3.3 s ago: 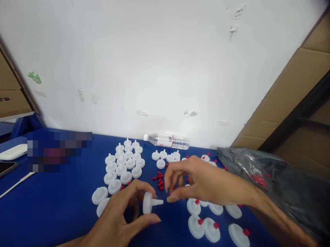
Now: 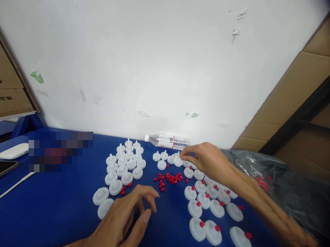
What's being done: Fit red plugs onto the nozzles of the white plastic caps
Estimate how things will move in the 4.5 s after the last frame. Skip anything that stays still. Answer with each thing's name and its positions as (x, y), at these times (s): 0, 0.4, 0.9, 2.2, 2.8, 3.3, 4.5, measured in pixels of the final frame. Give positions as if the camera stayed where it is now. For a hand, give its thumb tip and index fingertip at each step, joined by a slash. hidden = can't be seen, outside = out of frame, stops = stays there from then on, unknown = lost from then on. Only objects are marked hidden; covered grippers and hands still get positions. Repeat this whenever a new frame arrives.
white plastic nozzle cap: (178, 161) (156, 204) (156, 201) (154, 196) (149, 202) (189, 177) hidden
white plastic nozzle cap: (177, 156) (177, 156) (177, 156) (177, 156) (177, 156) (177, 156) (163, 183)
small red plug: (187, 180) (187, 180) (187, 180) (164, 190) hidden hidden hidden
right hand: (182, 157)/(180, 161) (162, 196)/(161, 197) (195, 176)/(189, 181) (161, 195)/(162, 194) (168, 198)/(170, 209) (188, 168)/(205, 179) (167, 183)/(165, 176)

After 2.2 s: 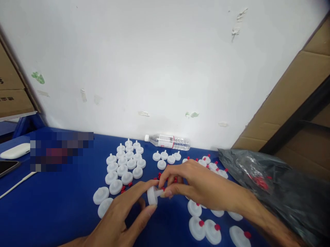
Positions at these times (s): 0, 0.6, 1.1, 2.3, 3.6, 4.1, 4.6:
white plastic nozzle cap: (154, 196) (148, 201) (188, 176) hidden (189, 182) stops
white plastic nozzle cap: (177, 156) (177, 156) (177, 156) (163, 183) (154, 205) (153, 200) (149, 199)
left hand: (151, 205)/(155, 183) (145, 210)/(150, 188) (147, 207)/(162, 196) (151, 208)/(156, 179) (157, 215)/(164, 187) (156, 209)/(153, 196) (151, 207)/(150, 188)
right hand: (161, 194)/(161, 194) (168, 198)/(169, 208) (187, 168)/(204, 179) (166, 182)/(164, 175) (182, 167)/(181, 173) (163, 193)/(162, 191) (162, 190)/(160, 198)

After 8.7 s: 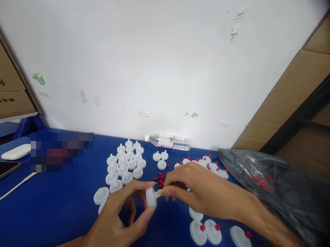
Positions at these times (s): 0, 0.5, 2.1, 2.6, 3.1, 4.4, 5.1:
white plastic nozzle cap: (152, 197) (152, 225) (176, 160) stops
white plastic nozzle cap: (162, 165) (162, 165) (162, 165) (161, 162) (154, 196) (153, 194) (150, 196)
left hand: (149, 205)/(154, 187) (150, 228)/(154, 210) (153, 205)/(160, 213) (150, 197)/(158, 196) (159, 196)/(158, 185) (159, 195)/(158, 186) (158, 200)/(158, 187)
right hand: (162, 190)/(166, 200) (160, 206)/(166, 216) (176, 155)/(181, 160) (168, 160)/(157, 163) (165, 172)/(157, 186) (164, 190)/(160, 191) (168, 192)/(170, 206)

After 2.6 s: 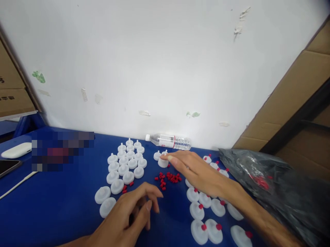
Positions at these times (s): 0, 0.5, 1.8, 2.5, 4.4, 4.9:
white plastic nozzle cap: (163, 162) (155, 196) (155, 194) (151, 196) (170, 185) (178, 196)
small red plug: hidden hidden (167, 187) hidden hidden (182, 191)
left hand: (152, 197)/(160, 196) (161, 196)/(159, 185) (161, 195)/(160, 186) (160, 200)/(159, 187) (149, 202)/(156, 183) unknown
right hand: (170, 160)/(159, 162) (168, 172)/(160, 186) (166, 190)/(163, 191) (170, 192)/(172, 206) (173, 176)/(192, 195) (173, 154)/(177, 163)

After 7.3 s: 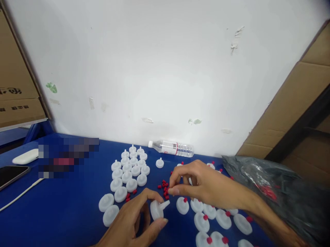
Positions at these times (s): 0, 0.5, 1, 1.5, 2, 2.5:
white plastic nozzle cap: (157, 209) (156, 205) (154, 203) (152, 200) stops
small red plug: (169, 189) (167, 190) (164, 192) (166, 192) (165, 191) (162, 195)
left hand: (164, 213)/(163, 205) (160, 212)/(163, 195) (157, 208)/(160, 192) (155, 203)/(159, 191) (153, 202)/(155, 192) (159, 211)/(156, 189)
right hand: (168, 194)/(171, 195) (166, 203)/(166, 200) (163, 199)/(165, 196) (163, 202)/(166, 196) (161, 199)/(163, 195) (163, 197)/(171, 208)

